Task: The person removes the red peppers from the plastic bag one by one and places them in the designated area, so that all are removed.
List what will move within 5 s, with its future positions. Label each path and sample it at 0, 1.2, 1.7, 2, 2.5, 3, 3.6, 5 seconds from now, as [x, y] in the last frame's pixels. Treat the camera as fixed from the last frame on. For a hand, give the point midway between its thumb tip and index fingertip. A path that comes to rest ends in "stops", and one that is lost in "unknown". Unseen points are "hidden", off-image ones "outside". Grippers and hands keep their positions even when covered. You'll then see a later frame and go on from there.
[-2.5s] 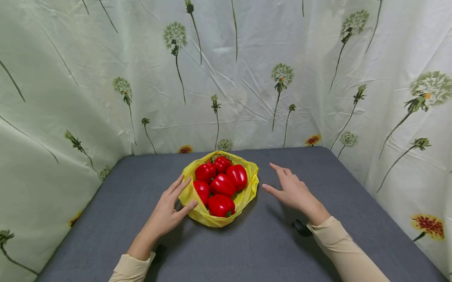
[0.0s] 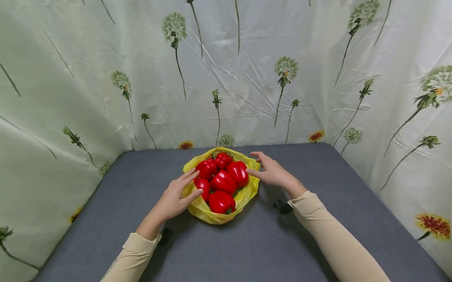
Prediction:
red bell pepper: [238, 174] [237, 173] [234, 172] [234, 172] [234, 173] [234, 172] [234, 172] [239, 163]
left hand: [197, 184] [193, 190] [192, 189] stops
right hand: [247, 163] [233, 168] [229, 169] [229, 169] [229, 169] [229, 169] [230, 168] [236, 157]

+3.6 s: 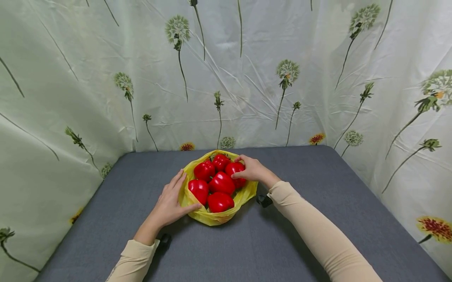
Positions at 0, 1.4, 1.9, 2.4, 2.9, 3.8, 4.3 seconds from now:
red bell pepper: [236, 174] [241, 164] [251, 158] [263, 158] [271, 160] [278, 163] [279, 164]
right hand: [231, 170] [238, 159] [249, 153] [261, 153] [270, 154] [277, 158] [278, 159]

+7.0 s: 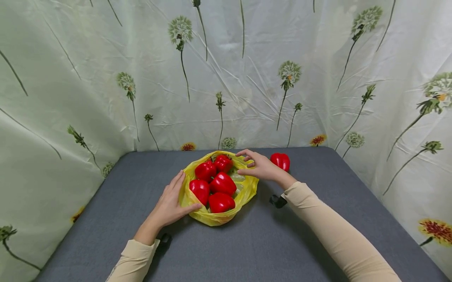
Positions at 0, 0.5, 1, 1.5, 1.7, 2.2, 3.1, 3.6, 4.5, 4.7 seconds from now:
right hand: [235, 164] [225, 172] [220, 176] [218, 180] [217, 180] [216, 183] [216, 183] [216, 183] [219, 176] [220, 176]

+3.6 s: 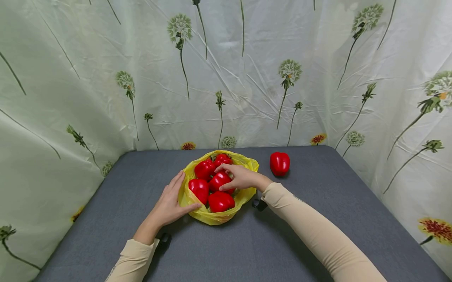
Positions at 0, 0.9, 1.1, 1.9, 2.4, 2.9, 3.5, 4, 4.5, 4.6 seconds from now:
red bell pepper: [222, 182] [224, 180] [225, 179] [234, 173] [249, 164] [272, 159] [292, 154] [302, 160] stops
right hand: [216, 182] [219, 175] [220, 175] [231, 167] [248, 157] [272, 151] [295, 147] [306, 152] [307, 156] [307, 156]

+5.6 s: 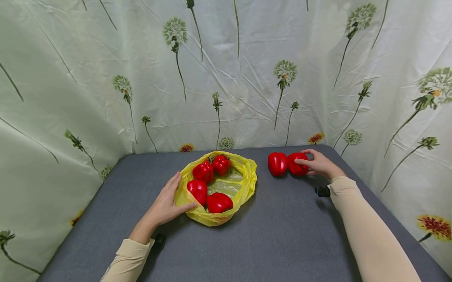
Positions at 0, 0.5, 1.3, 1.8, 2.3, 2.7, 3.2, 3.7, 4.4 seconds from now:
right hand: [299, 157] [295, 157] [294, 145] [274, 144] [252, 151] [237, 156] [224, 161] [219, 164] [221, 168]

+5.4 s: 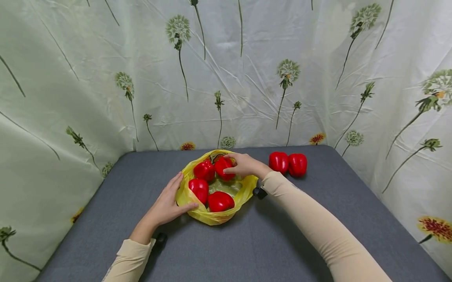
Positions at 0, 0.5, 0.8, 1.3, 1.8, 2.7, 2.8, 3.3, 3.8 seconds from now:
red bell pepper: [225, 168] [225, 169] [227, 171] [227, 175] [227, 177] [227, 177] [227, 176] [231, 172] [239, 167]
right hand: [221, 165] [221, 166] [221, 167] [221, 170] [220, 173] [220, 171] [220, 171] [226, 166] [234, 161]

